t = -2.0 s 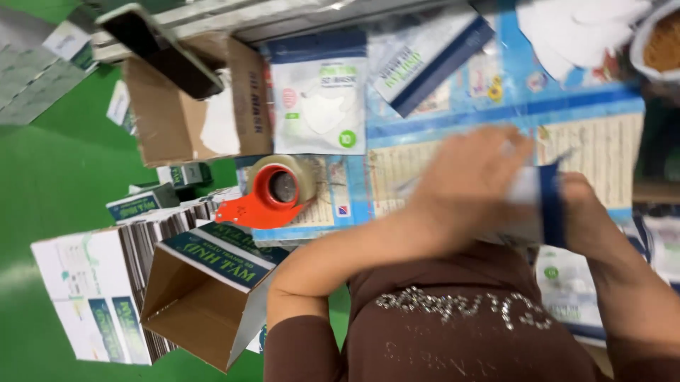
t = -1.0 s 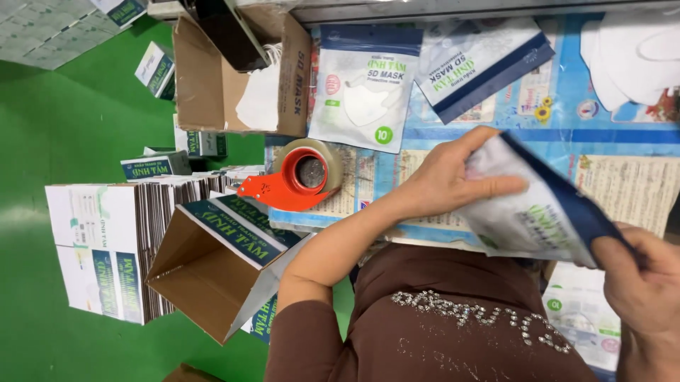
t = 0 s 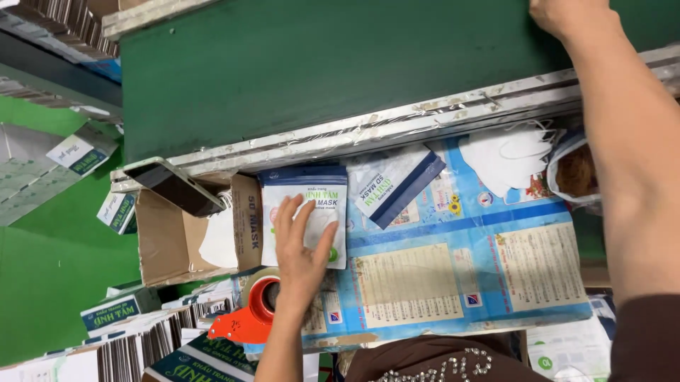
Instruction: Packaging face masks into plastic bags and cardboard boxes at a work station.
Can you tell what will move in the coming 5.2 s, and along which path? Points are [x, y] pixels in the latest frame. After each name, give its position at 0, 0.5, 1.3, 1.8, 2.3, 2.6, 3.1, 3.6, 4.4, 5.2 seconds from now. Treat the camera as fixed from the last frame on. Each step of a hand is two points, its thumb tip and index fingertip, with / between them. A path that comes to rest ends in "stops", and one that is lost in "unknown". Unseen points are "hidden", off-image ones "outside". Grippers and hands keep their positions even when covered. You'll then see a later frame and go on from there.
white and navy mask pouch: [395, 185] [395, 185] [395, 185] [395, 185] [397, 173] [401, 180] [425, 214] [449, 261] [506, 346] [451, 309]
stack of white masks: hidden [427, 246] [430, 285] [489, 216] [476, 220] [479, 224] [505, 251] [496, 298] hidden hidden
left hand: [331, 226]/[309, 204] [425, 262]/[420, 225] [426, 300]/[421, 264] [400, 212]/[398, 191] [408, 196]/[404, 192] [408, 198]/[407, 194] [454, 257]/[454, 249] [477, 306]/[466, 286] [509, 350]/[498, 335] [418, 286]/[411, 265]
right hand: outside/[545, 3] [428, 278]/[429, 220] [433, 298]/[431, 264] [447, 234]/[448, 216] [450, 234]/[449, 217] [455, 235]/[455, 214] [468, 258]/[470, 240] [485, 296]/[482, 268] [498, 326]/[500, 281] [494, 319]/[497, 317]

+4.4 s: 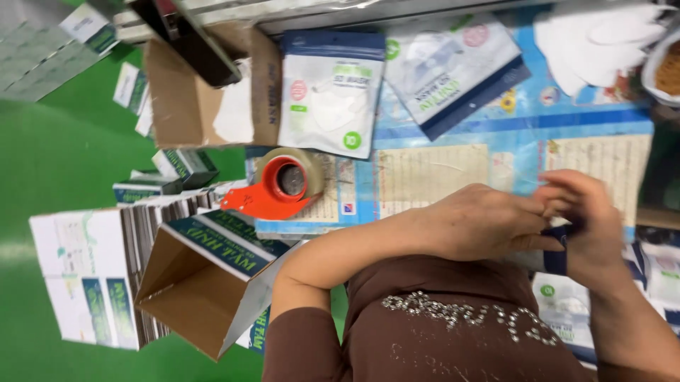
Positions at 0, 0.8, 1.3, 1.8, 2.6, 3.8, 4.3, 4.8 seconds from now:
white and navy mask pouch: [537, 244] [482, 201] [321, 93] [311, 92] stops
white and navy mask pouch: [457, 74] [457, 74] [457, 74] [457, 74] [457, 74] [450, 75] [452, 74] [493, 138]
stack of white masks: hidden hidden hidden hidden [526, 171] [560, 136] [535, 123] [533, 226]
left hand: [541, 245]/[530, 231] [451, 168]/[447, 145] [308, 91]/[271, 63] [332, 79]/[304, 50] [447, 183]/[444, 101] [456, 116]/[457, 108] [475, 113]/[472, 108] [527, 202]/[527, 180]
right hand: [529, 227]/[546, 177] [527, 217]/[532, 215] outside unknown

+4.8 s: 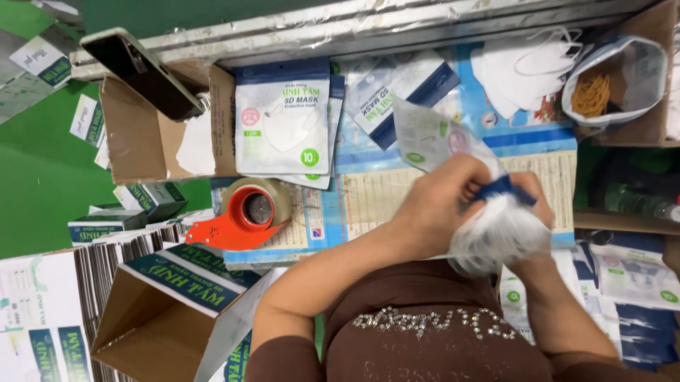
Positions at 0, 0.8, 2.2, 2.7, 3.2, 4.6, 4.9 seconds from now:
white and navy mask pouch: [452, 149] [506, 232] [305, 111] [276, 111] stops
white and navy mask pouch: [402, 93] [402, 93] [402, 93] [402, 93] [402, 93] [402, 93] [394, 67]
stack of white masks: hidden hidden hidden hidden [438, 102] [486, 157] [496, 112]
left hand: [484, 204]/[482, 183] [513, 246]/[509, 221] [310, 108]/[266, 83] [281, 114]/[257, 91] [414, 127]/[411, 85] [423, 136]/[425, 123] [409, 100]/[407, 97]

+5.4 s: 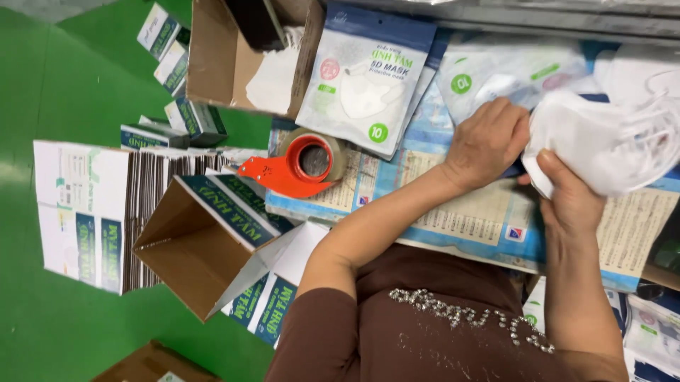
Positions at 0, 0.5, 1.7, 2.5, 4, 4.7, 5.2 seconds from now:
white and navy mask pouch: [499, 83] [502, 137] [504, 219] [391, 78] [558, 167] [181, 232] hidden
stack of white masks: [595, 143] [557, 207] hidden hidden hidden hidden hidden
left hand: [528, 130]/[522, 127] [544, 188]/[549, 163] [532, 197]/[524, 191] [372, 83]/[339, 43] [483, 209]/[470, 137] [187, 199]/[182, 187] [252, 226]/[249, 212]
right hand: [547, 153]/[554, 137] [539, 183]/[555, 167] [540, 233]/[545, 227] [480, 108]/[466, 100] [538, 252]/[544, 216] [452, 226]/[450, 199] [676, 69]/outside

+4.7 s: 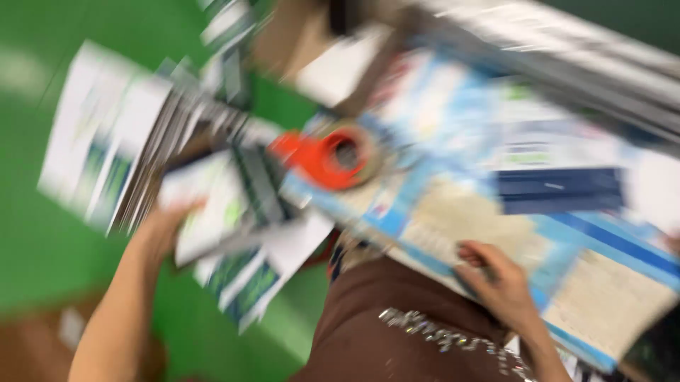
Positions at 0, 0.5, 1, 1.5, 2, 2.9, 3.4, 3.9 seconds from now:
white and navy mask pouch: [207, 202] hidden hidden hidden hidden hidden [242, 225] [242, 225]
stack of white masks: hidden hidden outside outside outside outside [568, 190] [477, 193]
left hand: [217, 172]/[215, 159] [269, 213]/[270, 199] unknown
right hand: [463, 267]/[467, 241] outside outside outside outside outside [579, 211]/[625, 163] [584, 223]/[593, 216]

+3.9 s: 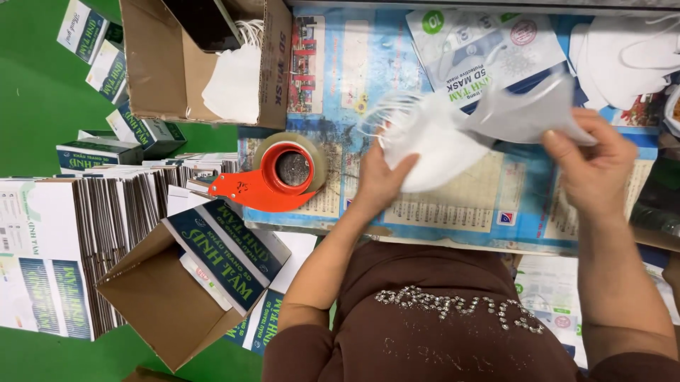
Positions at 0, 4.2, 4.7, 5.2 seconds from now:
stack of white masks: [433, 143] [385, 155] stops
single white mask: [526, 111] outside outside hidden
left hand: [419, 158]/[397, 124] [637, 84]/[643, 70] [509, 102]/[516, 88] [401, 167]/[370, 135]

